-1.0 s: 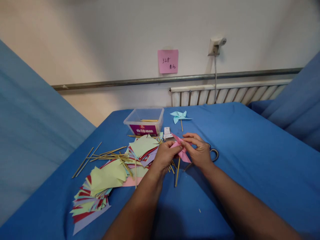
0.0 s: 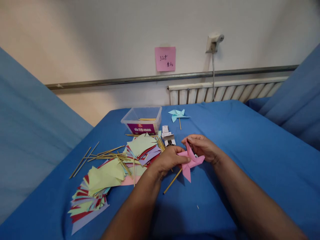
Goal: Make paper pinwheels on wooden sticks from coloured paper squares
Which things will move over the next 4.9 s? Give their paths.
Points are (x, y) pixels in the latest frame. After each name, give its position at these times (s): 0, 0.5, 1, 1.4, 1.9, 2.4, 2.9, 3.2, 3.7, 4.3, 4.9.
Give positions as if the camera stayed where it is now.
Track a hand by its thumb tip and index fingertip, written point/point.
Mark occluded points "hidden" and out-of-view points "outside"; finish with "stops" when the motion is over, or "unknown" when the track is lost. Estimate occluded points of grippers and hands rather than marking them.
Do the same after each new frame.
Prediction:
pink paper pinwheel on a wooden stick: (190, 162) (195, 167) (191, 162) (191, 163) (192, 163) (176, 143) (167, 137) (168, 139) (168, 138) (170, 133) (171, 132)
left hand: (191, 162)/(187, 161) (196, 167)/(194, 166) (191, 163)/(187, 162) (192, 163)/(187, 163) (192, 164)/(187, 163) (178, 140)/(176, 140) (168, 136)/(164, 138) (169, 136)/(166, 138) (168, 137)/(165, 137) (164, 133)/(165, 135) (166, 135)/(164, 137)
right hand: (188, 140)/(184, 143) (189, 143)/(190, 148) (188, 146)/(186, 148) (188, 145)/(185, 148) (187, 143)/(188, 149) (185, 138)/(185, 142) (170, 157)/(174, 158) (167, 158)/(171, 160) (168, 157)/(172, 159) (171, 149)/(174, 153) (172, 148)/(175, 152)

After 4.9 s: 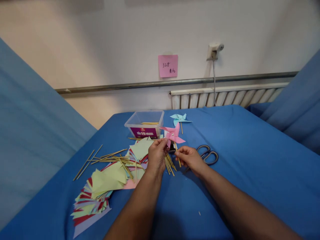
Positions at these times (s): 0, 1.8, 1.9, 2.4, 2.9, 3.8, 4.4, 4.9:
pink paper pinwheel on a wooden stick: (174, 136) hidden (189, 117) stops
light green paper square with diagonal cuts: (142, 147) (142, 147) (142, 147) (142, 147) (142, 147) (145, 146) (144, 144) (138, 136)
left hand: (169, 139)/(166, 141) (175, 143)/(174, 142) (175, 144)/(175, 143) (177, 145)/(177, 145) (183, 149)/(182, 148) (152, 150)/(146, 144) (148, 147)/(147, 148) (134, 140)/(130, 139)

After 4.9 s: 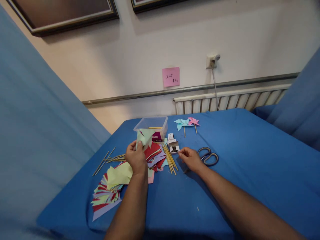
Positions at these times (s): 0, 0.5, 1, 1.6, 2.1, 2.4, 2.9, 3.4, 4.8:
light green paper square with diagonal cuts: (145, 138) (180, 145) (182, 145) (180, 145) (183, 139) (179, 145) (172, 142) (171, 142) (180, 145)
left hand: (142, 141)/(139, 140) (173, 140)/(170, 140) (177, 144)/(176, 145) (174, 143)/(174, 143) (172, 142)/(169, 143) (175, 144)/(180, 143) (170, 141)/(170, 139) (170, 141)/(171, 139) (181, 147)/(180, 141)
right hand: (179, 153)/(179, 155) (187, 141)/(183, 144) (185, 146)/(183, 143) (184, 146)/(183, 144) (187, 144)/(188, 141) (187, 147)/(184, 145) (184, 151)/(181, 142) (180, 156)/(174, 148) (185, 146)/(186, 151)

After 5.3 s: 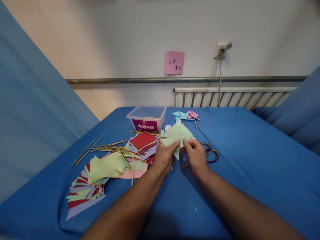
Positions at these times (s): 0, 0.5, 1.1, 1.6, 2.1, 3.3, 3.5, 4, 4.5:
light green paper square with diagonal cuts: (179, 137) (179, 137) (181, 145) (184, 140) (180, 141) (174, 137) (177, 138) stops
left hand: (181, 141)/(178, 134) (181, 141)/(178, 134) (182, 149)/(182, 140) (183, 143)/(181, 138) (183, 145)/(181, 140) (177, 140)/(175, 136) (180, 142)/(178, 139) stops
right hand: (184, 140)/(184, 145) (183, 140)/(183, 146) (183, 144)/(182, 137) (184, 140)/(185, 135) (182, 143)/(181, 138) (179, 146)/(179, 147) (181, 144)/(182, 147) (182, 144)/(184, 148) (182, 145)/(184, 149)

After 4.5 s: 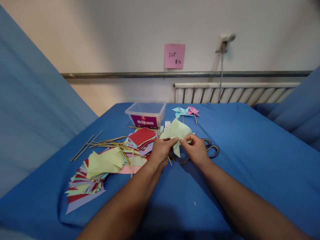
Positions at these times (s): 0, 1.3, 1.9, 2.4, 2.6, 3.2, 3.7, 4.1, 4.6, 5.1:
light green paper square with diagonal cuts: (178, 135) (178, 135) (179, 136) (180, 138) (182, 141) (176, 133) stops
right hand: (181, 140)/(183, 144) (181, 139)/(183, 143) (183, 136)/(185, 140) (187, 133)/(188, 131) (183, 141)/(183, 136) (185, 138)/(186, 139) (183, 139)/(184, 142) stops

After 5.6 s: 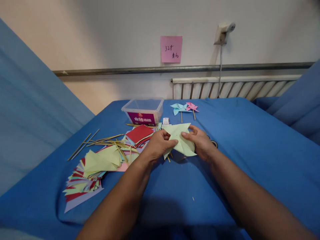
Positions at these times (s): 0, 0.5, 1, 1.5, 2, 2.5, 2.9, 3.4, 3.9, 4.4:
light green paper square with diagonal cuts: (179, 139) (183, 132) (182, 133) (169, 129) (172, 129) (177, 130) stops
left hand: (180, 142)/(178, 135) (179, 135)/(173, 129) (181, 136)/(181, 134) (168, 129)/(167, 125) (171, 132)/(170, 128) (176, 134)/(175, 130) (178, 134)/(176, 131) stops
right hand: (182, 134)/(184, 126) (182, 133)/(185, 128) (181, 133)/(185, 128) (183, 135)/(187, 122) (176, 142)/(175, 141) (180, 135)/(182, 139) stops

